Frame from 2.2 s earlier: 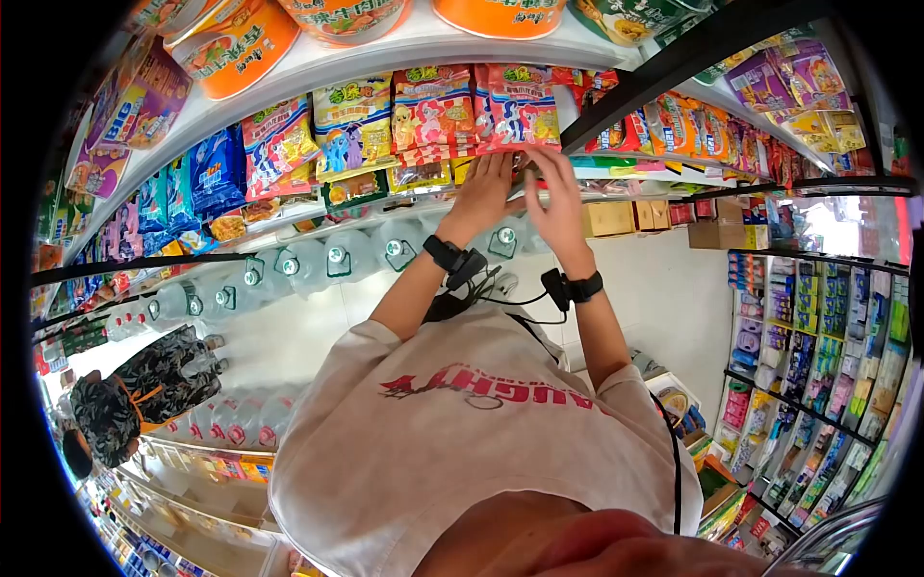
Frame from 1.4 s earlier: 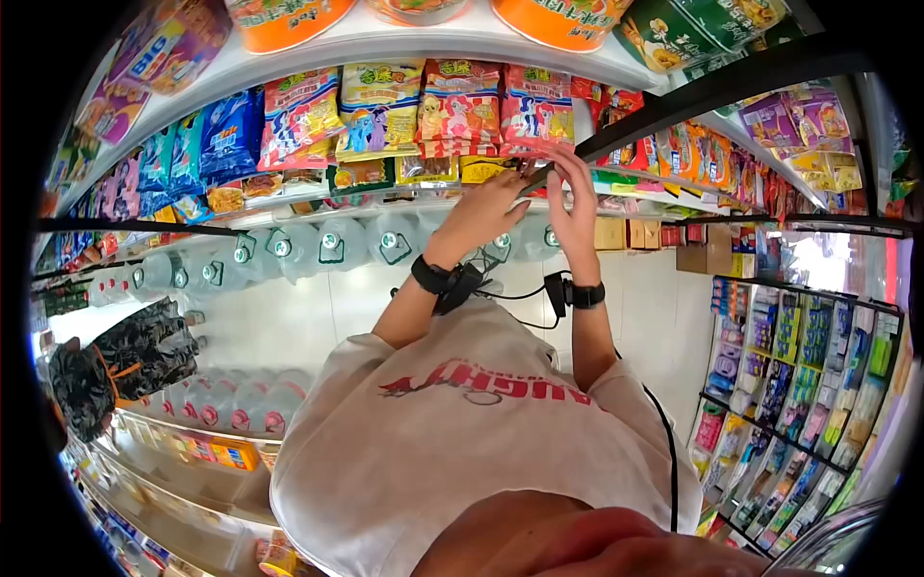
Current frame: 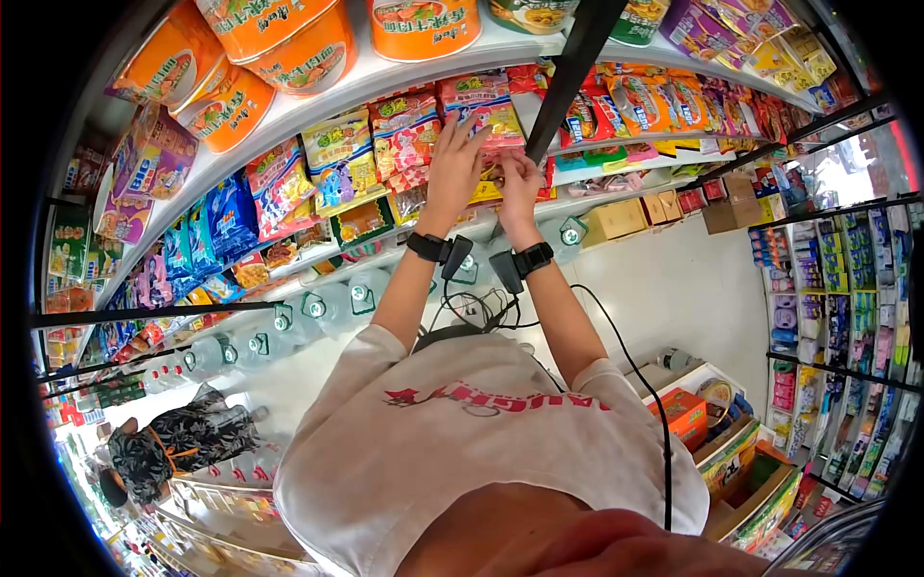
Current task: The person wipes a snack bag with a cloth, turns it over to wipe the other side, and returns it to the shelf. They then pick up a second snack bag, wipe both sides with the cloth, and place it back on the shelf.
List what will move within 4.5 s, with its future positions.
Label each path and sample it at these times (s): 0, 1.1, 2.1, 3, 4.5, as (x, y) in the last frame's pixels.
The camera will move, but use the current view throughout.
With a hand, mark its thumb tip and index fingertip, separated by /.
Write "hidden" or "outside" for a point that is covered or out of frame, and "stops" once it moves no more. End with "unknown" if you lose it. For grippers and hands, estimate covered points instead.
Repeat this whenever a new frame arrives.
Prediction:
grey cleaning cloth: hidden hidden hidden outside (740, 428)
left hand: (478, 152)/(489, 128) (483, 152)/(487, 128) (500, 191)/(484, 161) (685, 338)/(679, 325) (673, 381)/(671, 371)
right hand: (507, 154)/(508, 154) (515, 150)/(501, 147) (543, 178)/(530, 174) (734, 553)/(738, 550) (710, 401)/(726, 375)

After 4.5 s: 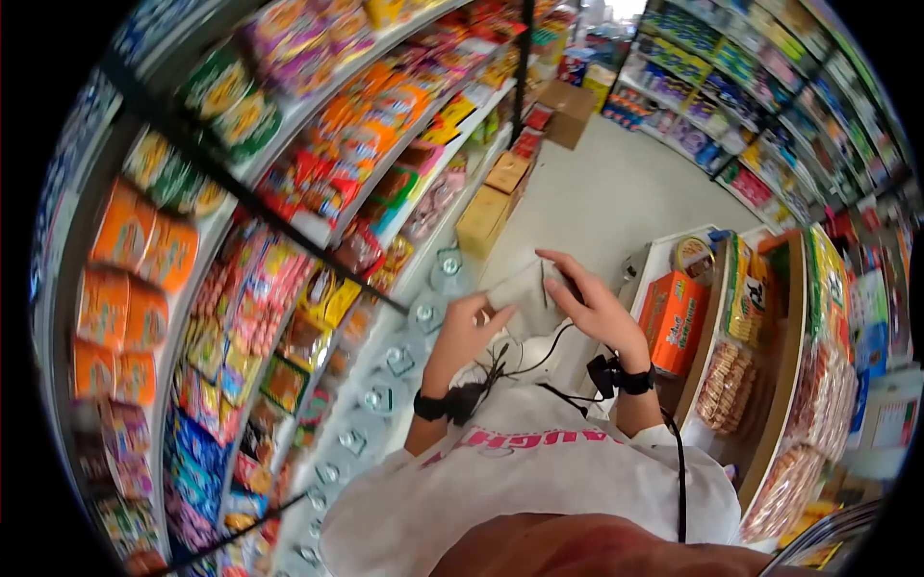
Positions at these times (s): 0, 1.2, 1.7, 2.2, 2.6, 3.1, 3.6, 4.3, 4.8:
grey cleaning cloth: (525, 299) (567, 286) (416, 543) outside outside (243, 474) (201, 485) (218, 503) (302, 450)
left hand: (511, 309)/(506, 303) (505, 339)/(492, 345) (392, 486)/(398, 479) (382, 557)/(373, 550) (345, 544)/(340, 541) (258, 496)/(259, 491) (223, 481)/(225, 477) (184, 414)/(162, 405) (179, 373)/(144, 374)
right hand: (549, 293)/(544, 256) (536, 258)/(527, 251) (424, 487)/(403, 483) (369, 564)/(333, 558) (342, 542)/(326, 530) (270, 452)/(268, 441) (229, 447)/(233, 429) (245, 457)/(248, 444) (306, 430)/(303, 423)

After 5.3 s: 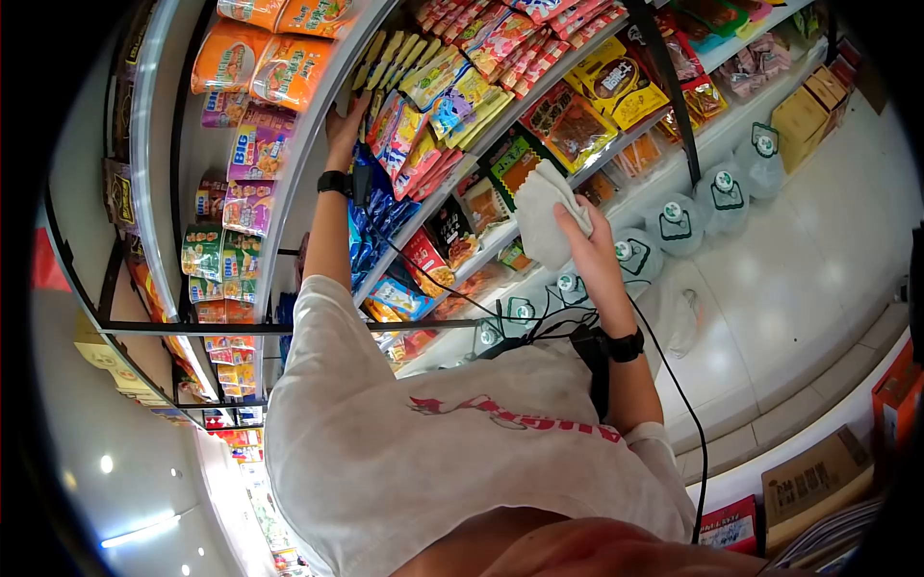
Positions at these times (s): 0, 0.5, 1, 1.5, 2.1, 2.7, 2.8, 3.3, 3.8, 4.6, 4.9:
grey cleaning cloth: (549, 213) (541, 217) (533, 214) (498, 191) (356, 182) (353, 302) (344, 252) (338, 239) (456, 276) (631, 364) (765, 185)
pink cartoon snack bag: hidden hidden hidden hidden (330, 153) (326, 277) (314, 283) (333, 294) (395, 286) (661, 147) (604, 203)
left hand: (372, 96)/(343, 93) (383, 84)/(364, 72) (390, 72)/(376, 57) (363, 101)/(365, 109) (338, 190)/(317, 158) (307, 281)/(320, 263) (304, 286)/(314, 268) (335, 317)/(333, 280) (383, 291)/(326, 258) (556, 180)/(697, 187) (453, 137)/(571, 108)
right hand: (560, 205)/(553, 204) (551, 209)/(552, 208) (540, 204)/(539, 204) (506, 179)/(510, 173) (353, 151)/(361, 153) (331, 270)/(345, 265) (333, 251)/(350, 247) (326, 249)/(355, 231) (428, 307)/(446, 281) (608, 409)/(705, 268) (675, 232)/(710, 184)

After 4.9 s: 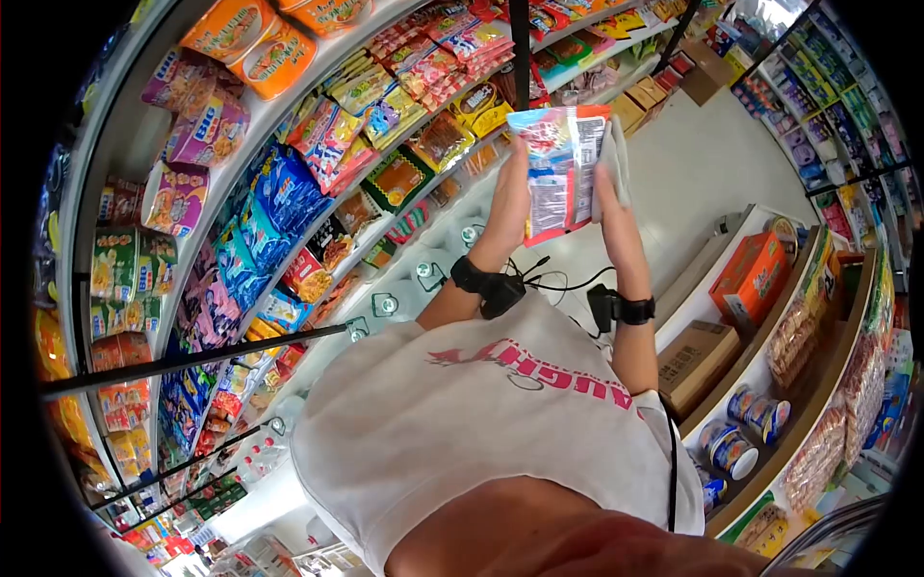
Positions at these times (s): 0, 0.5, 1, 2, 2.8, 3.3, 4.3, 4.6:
grey cleaning cloth: (618, 162) (590, 192) (668, 209) (802, 334) (830, 289) (859, 378) (862, 406) (876, 406)
pink cartoon snack bag: (560, 170) (564, 164) (635, 178) (806, 284) (827, 255) (876, 345) (874, 410) (884, 383)
left hand: (513, 138)/(545, 133) (552, 171)/(546, 151) (619, 145)/(640, 157) (815, 274)/(810, 269) (826, 240)/(825, 241) (865, 339)/(874, 334) (866, 310)/(866, 310) (832, 208)/(829, 206)
right hand: (591, 177)/(592, 164) (565, 197)/(576, 186) (658, 213)/(650, 209) (804, 331)/(803, 325) (824, 282)/(831, 285) (860, 362)/(862, 373) (854, 403)/(867, 416) (874, 387)/(876, 396)

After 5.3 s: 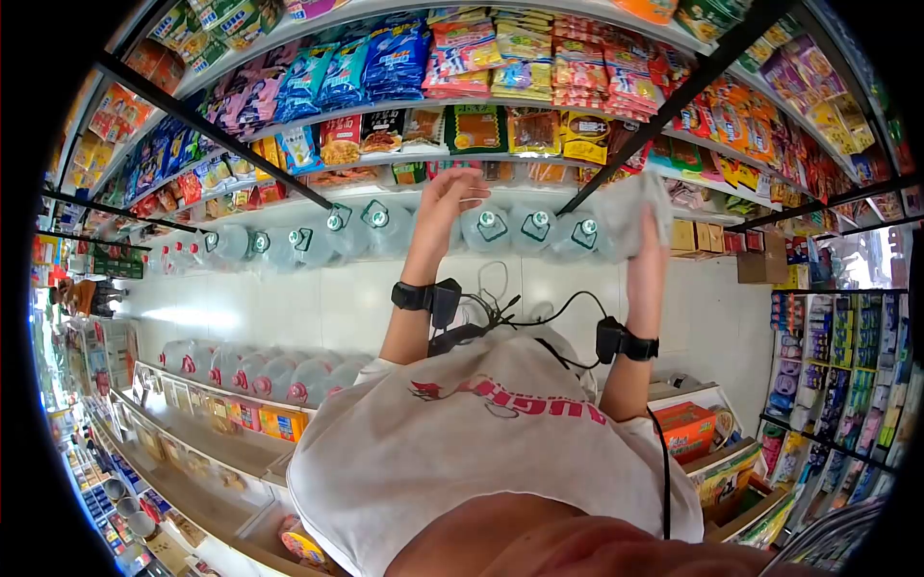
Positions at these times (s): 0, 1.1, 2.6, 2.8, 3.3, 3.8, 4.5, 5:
grey cleaning cloth: (632, 213) (506, 104) (485, 95) (502, 84) (459, 63) (553, 102) (732, 254) (785, 267)
pink cartoon snack bag: (465, 46) (477, 35) (422, 59) (412, 68) (415, 82) (515, 92) (758, 228) (790, 284)
left hand: (466, 176)/(480, 174) (454, 69)/(453, 75) (409, 70)/(420, 67) (403, 73)/(410, 67) (446, 110)/(451, 88) (527, 148)/(537, 134) (724, 211)/(728, 164) (781, 260)/(770, 271)
right hand: (652, 206)/(648, 192) (521, 85)/(508, 86) (471, 95)/(478, 100) (498, 88)/(500, 94) (445, 67)/(457, 50) (552, 99)/(549, 100) (727, 240)/(729, 231) (781, 271)/(789, 261)

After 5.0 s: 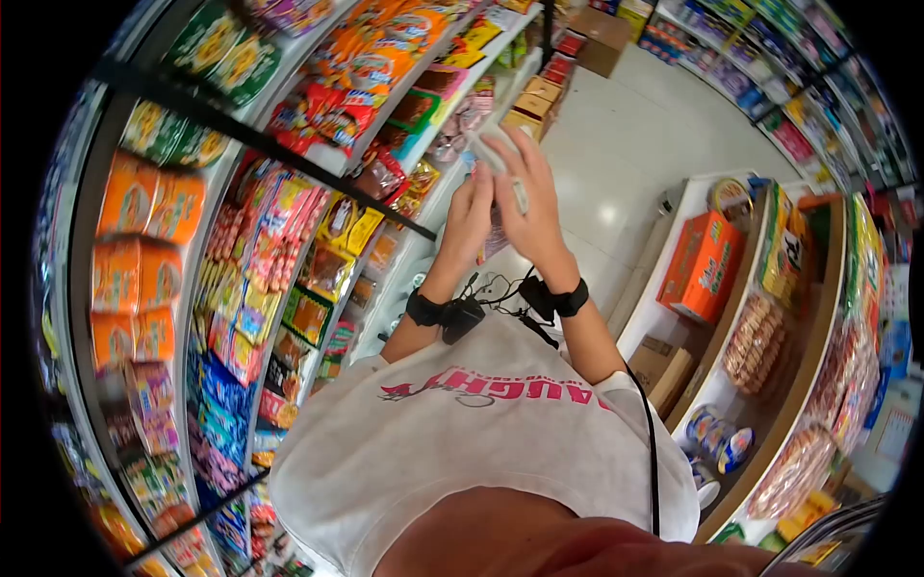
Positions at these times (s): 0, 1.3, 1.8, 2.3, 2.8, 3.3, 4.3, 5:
grey cleaning cloth: (498, 159) (601, 228) (697, 287) (751, 326) (800, 295) (820, 309) (863, 419) (847, 456)
pink cartoon snack bag: (488, 216) (560, 167) (717, 213) (757, 284) (800, 225) (805, 271) (884, 420) (872, 410)
left hand: (482, 165)/(505, 172) (537, 119)/(566, 132) (731, 220)/(727, 219) (784, 247)/(787, 268) (788, 231)/(789, 224) (784, 259)/(789, 260) (878, 400)/(878, 401) (866, 305)/(862, 308)
right hand: (498, 173)/(496, 141) (611, 206)/(605, 189) (688, 292)/(718, 262) (752, 319)/(744, 309) (802, 298)/(799, 295) (832, 300)/(830, 297) (858, 408)/(872, 421) (849, 458)/(848, 466)

